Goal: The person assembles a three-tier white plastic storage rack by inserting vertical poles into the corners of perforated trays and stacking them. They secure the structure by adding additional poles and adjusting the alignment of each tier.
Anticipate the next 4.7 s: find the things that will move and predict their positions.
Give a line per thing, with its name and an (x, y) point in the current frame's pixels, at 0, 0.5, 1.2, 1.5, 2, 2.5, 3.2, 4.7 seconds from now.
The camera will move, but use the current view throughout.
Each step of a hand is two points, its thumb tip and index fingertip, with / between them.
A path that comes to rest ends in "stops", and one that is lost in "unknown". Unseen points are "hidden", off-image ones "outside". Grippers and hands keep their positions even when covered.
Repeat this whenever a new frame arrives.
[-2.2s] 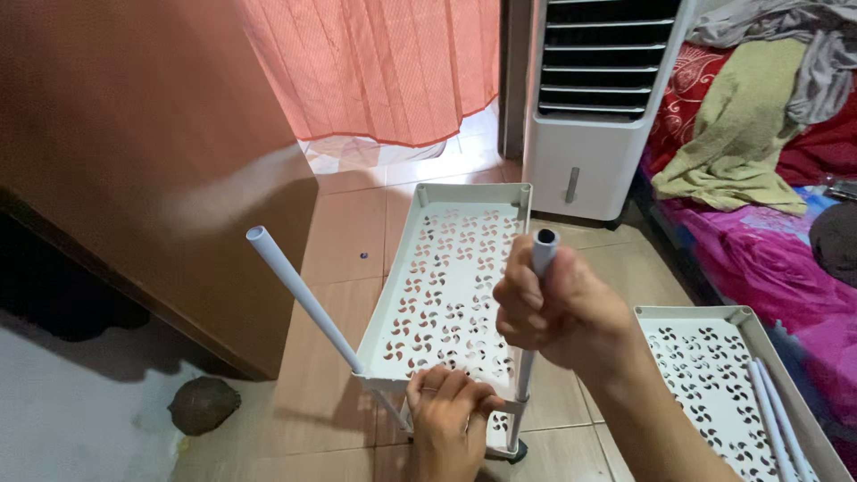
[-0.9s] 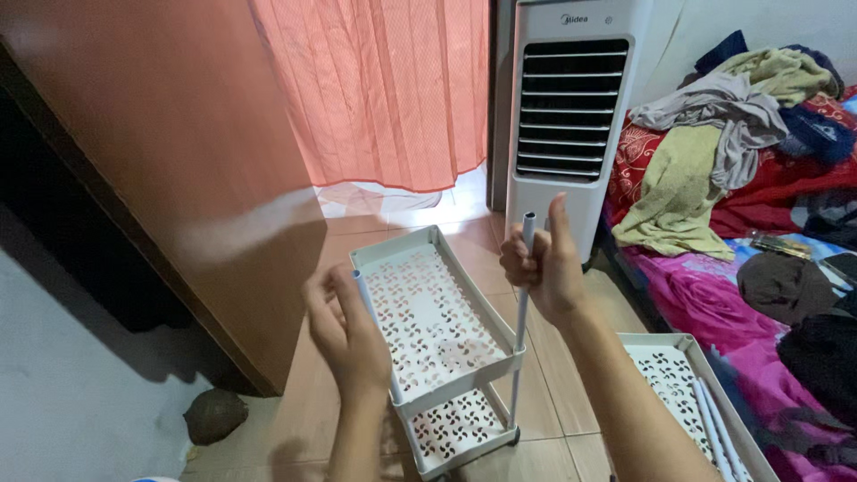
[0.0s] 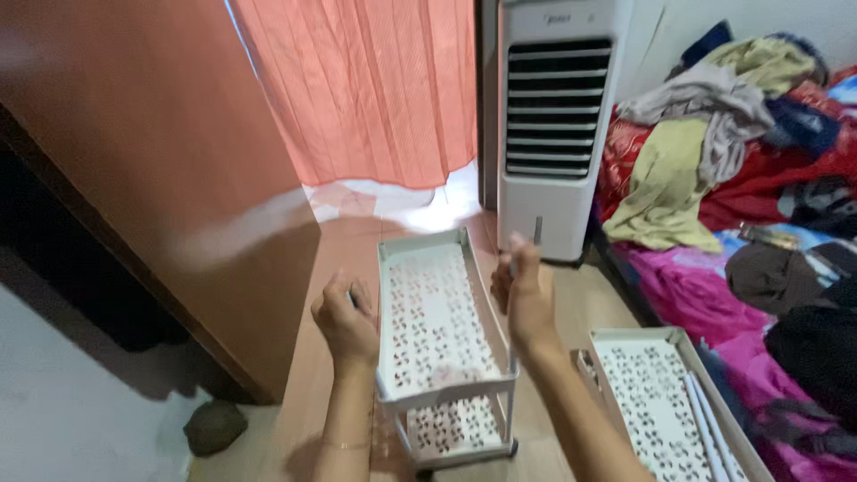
white wheeled storage rack: (439, 335) (406, 357) (438, 349) (455, 347) (446, 339) (433, 342) (421, 348) (413, 357)
white plastic pole: (514, 308) (455, 254) (383, 189) stops
white plastic pole: (702, 426) (702, 426) (702, 426) (702, 426) (671, 423) (588, 240) (551, 287) (497, 334)
left hand: (335, 269)/(352, 312) (471, 384)/(454, 373) (345, 350)/(316, 358) (525, 361)/(496, 333) (525, 349)/(502, 342) (499, 373)/(476, 373) (495, 377)/(471, 373) (477, 389)/(433, 373)
right hand: (522, 234)/(514, 279) (422, 298)/(412, 341) (452, 348)/(458, 351) (597, 332)/(602, 323) (672, 440)/(684, 436) (581, 269)/(565, 244) (553, 308)/(530, 291) (499, 308)/(476, 317)

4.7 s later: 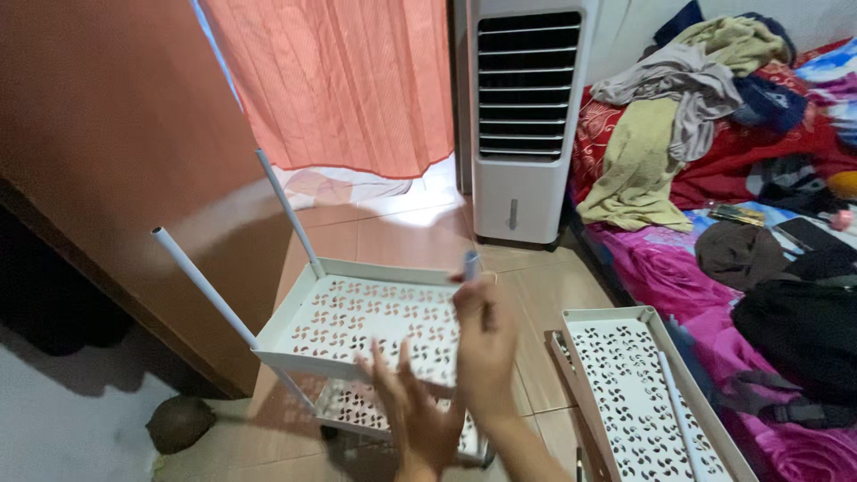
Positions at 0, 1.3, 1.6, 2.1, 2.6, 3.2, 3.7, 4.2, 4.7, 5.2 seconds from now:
white wheeled storage rack: (382, 341) (430, 309) (420, 305) (416, 306) (417, 305) (415, 304) (413, 306) (415, 303) (416, 300) (411, 295)
white plastic pole: (471, 315) (319, 296) stops
white plastic pole: (680, 415) (606, 314) (527, 279) (488, 279) (481, 243) (478, 262) (481, 271) (465, 275) (455, 263) (458, 274)
left hand: (457, 374)/(412, 359) (473, 368)/(464, 343) (452, 359)/(454, 345) (442, 359)/(444, 347) (441, 360)/(443, 348) (441, 358)/(444, 346) (441, 359)/(446, 350) (436, 366)/(444, 354) (432, 366)/(443, 349) (454, 366)/(441, 350)
right hand: (471, 287)/(449, 297) (605, 337)/(605, 331) (528, 281)/(522, 264) (495, 295)/(486, 276) (481, 268)/(475, 241) (485, 297)/(476, 273) (483, 303)/(478, 278) (500, 176)/(460, 224) (488, 198)/(487, 245) (480, 214)/(465, 254)

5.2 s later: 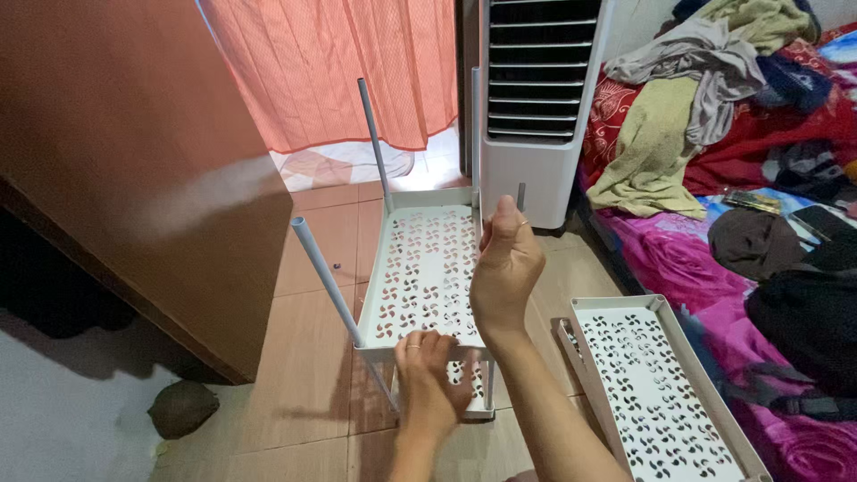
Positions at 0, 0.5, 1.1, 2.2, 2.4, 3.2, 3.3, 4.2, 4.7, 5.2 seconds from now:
white wheeled storage rack: (428, 288) (441, 294) (452, 317) (457, 339) (458, 342) (461, 358) (459, 359) (458, 361) (461, 360) (465, 365)
white plastic pole: (497, 274) (372, 302) (310, 303) (333, 312) (327, 320) (324, 322) (318, 324) (317, 325) (321, 334) (313, 337)
white perforated tray: (652, 391) (652, 391) (669, 378) (396, 113) (393, 139) (413, 164) (418, 157) (431, 150) (439, 160) (457, 163)
left hand: (470, 358)/(457, 342) (410, 340)/(406, 349) (355, 320)/(368, 326) (297, 286)/(336, 319) (288, 285)/(324, 322) (278, 279)/(319, 288) (260, 272)/(314, 280) (246, 247)/(307, 257) (245, 229)/(313, 254) (243, 213)/(299, 247)
right hand: (508, 207)/(488, 247) (537, 246)/(528, 245) (623, 391)/(625, 387) (539, 148)/(511, 109) (512, 183)/(488, 157) (519, 201)/(502, 182) (525, 191)/(504, 170) (530, 195)/(502, 178) (524, 204)/(495, 184) (671, 134)/(632, 175)

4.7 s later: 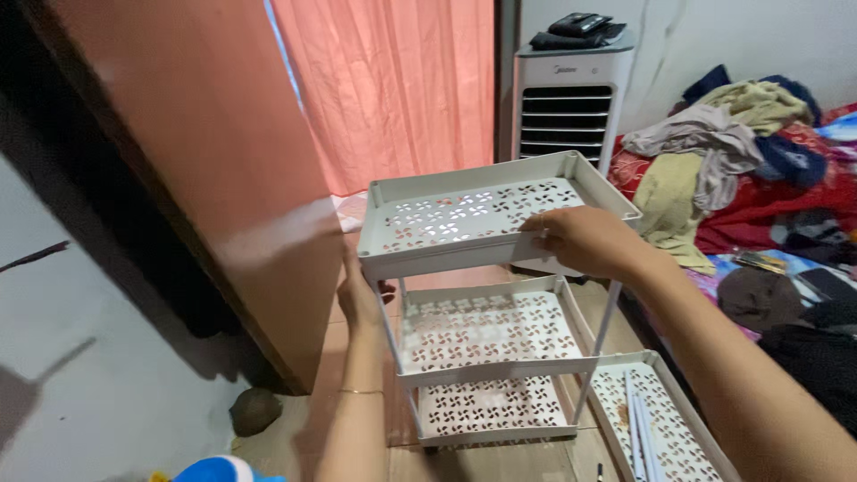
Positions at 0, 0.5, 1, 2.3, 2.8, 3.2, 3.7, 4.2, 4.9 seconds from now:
white wheeled storage rack: (489, 355) (493, 355) (501, 347) (488, 348) (485, 340) (483, 342) (530, 354) (542, 346) (539, 342)
white plastic pole: (387, 328) (384, 328) (385, 326) (383, 326) (386, 322) (388, 323) (489, 272) stops
white perforated tray: (489, 214) (485, 218) (491, 223) (477, 222) (481, 224) (480, 225) (511, 220) (506, 203) (488, 250)
left hand: (346, 248)/(384, 270) (350, 238)/(377, 263) (342, 245)/(366, 256) (328, 243)/(350, 257) (328, 244)/(362, 242) (338, 247)/(358, 254) (617, 236)/(602, 208) (635, 206)/(652, 191) (560, 167)/(563, 165)
right hand: (539, 243)/(519, 228) (642, 201)/(619, 227) (648, 221)/(625, 212) (638, 216)/(620, 201) (644, 215)/(628, 203) (632, 221)/(622, 205) (661, 259)/(631, 259) (613, 258)/(604, 252) (608, 204)/(592, 202)

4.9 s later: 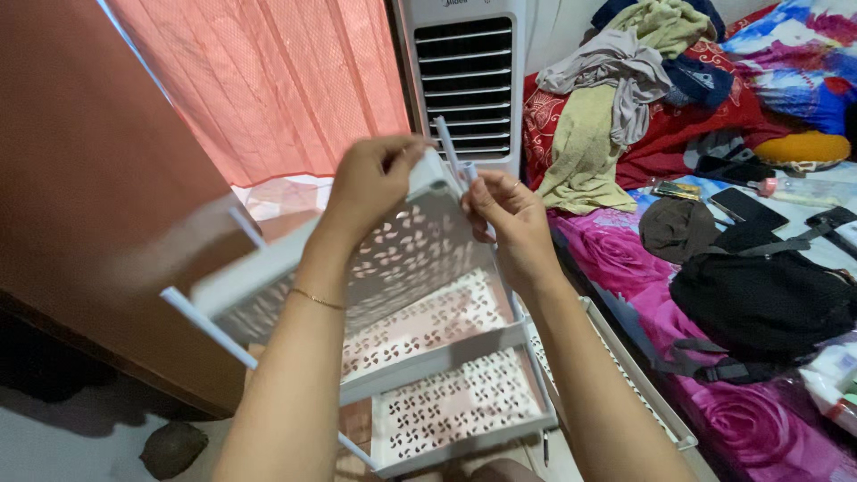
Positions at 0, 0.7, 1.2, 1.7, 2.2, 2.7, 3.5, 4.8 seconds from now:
white wheeled storage rack: (428, 361) (435, 351) (440, 344) (439, 341) (442, 340) (431, 339) (406, 356) (432, 333)
white perforated tray: (355, 261) (359, 248) (344, 223) (393, 255) (348, 179) (301, 188) (266, 195) (341, 208)
left hand: (421, 146)/(427, 142) (451, 132)/(441, 144) (484, 152)/(466, 162) (519, 186)/(499, 178) (561, 196)/(535, 187) (489, 142)/(463, 131) (461, 146)/(431, 143) (510, 208)/(484, 205)
right hand: (483, 185)/(469, 182) (477, 195)/(467, 200) (492, 216)/(484, 219) (511, 249)/(506, 246) (499, 251)/(497, 251) (484, 196)/(476, 195) (468, 190)/(457, 194) (501, 241)/(493, 234)

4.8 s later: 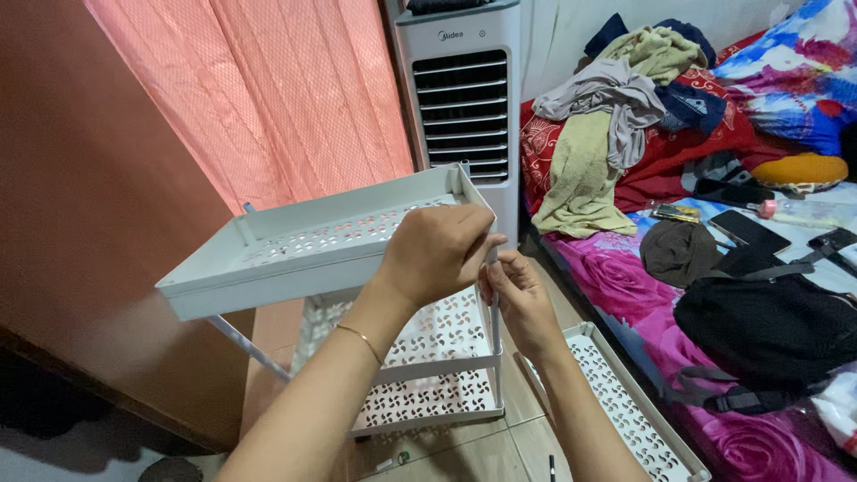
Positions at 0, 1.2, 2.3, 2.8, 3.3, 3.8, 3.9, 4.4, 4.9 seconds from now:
white wheeled storage rack: (428, 361) (426, 364) (426, 367) (402, 376) (377, 363) (369, 398) (365, 393) (374, 395) (377, 392)
white plastic pole: hidden hidden hidden hidden (452, 301) (420, 328) (417, 316) (417, 278) (422, 277)
white perforated tray: (335, 241) (344, 220) (330, 225) (317, 230) (321, 218) (265, 232) (244, 224) (257, 180) (260, 177)
left hand: (501, 238)/(475, 236) (501, 254)/(478, 246) (498, 244)/(476, 242) (441, 288)/(426, 292) (305, 278)/(304, 268) (385, 229)/(363, 241) (371, 199)/(355, 206) (356, 121)/(357, 118) (359, 119)/(364, 119)
right hand: (495, 268)/(487, 261) (506, 265)/(490, 269) (488, 252)/(478, 267) (482, 191)/(462, 189) (453, 250)/(443, 235) (404, 269)/(394, 270) (396, 251)/(386, 252) (379, 180)/(371, 187) (383, 178)/(371, 193)

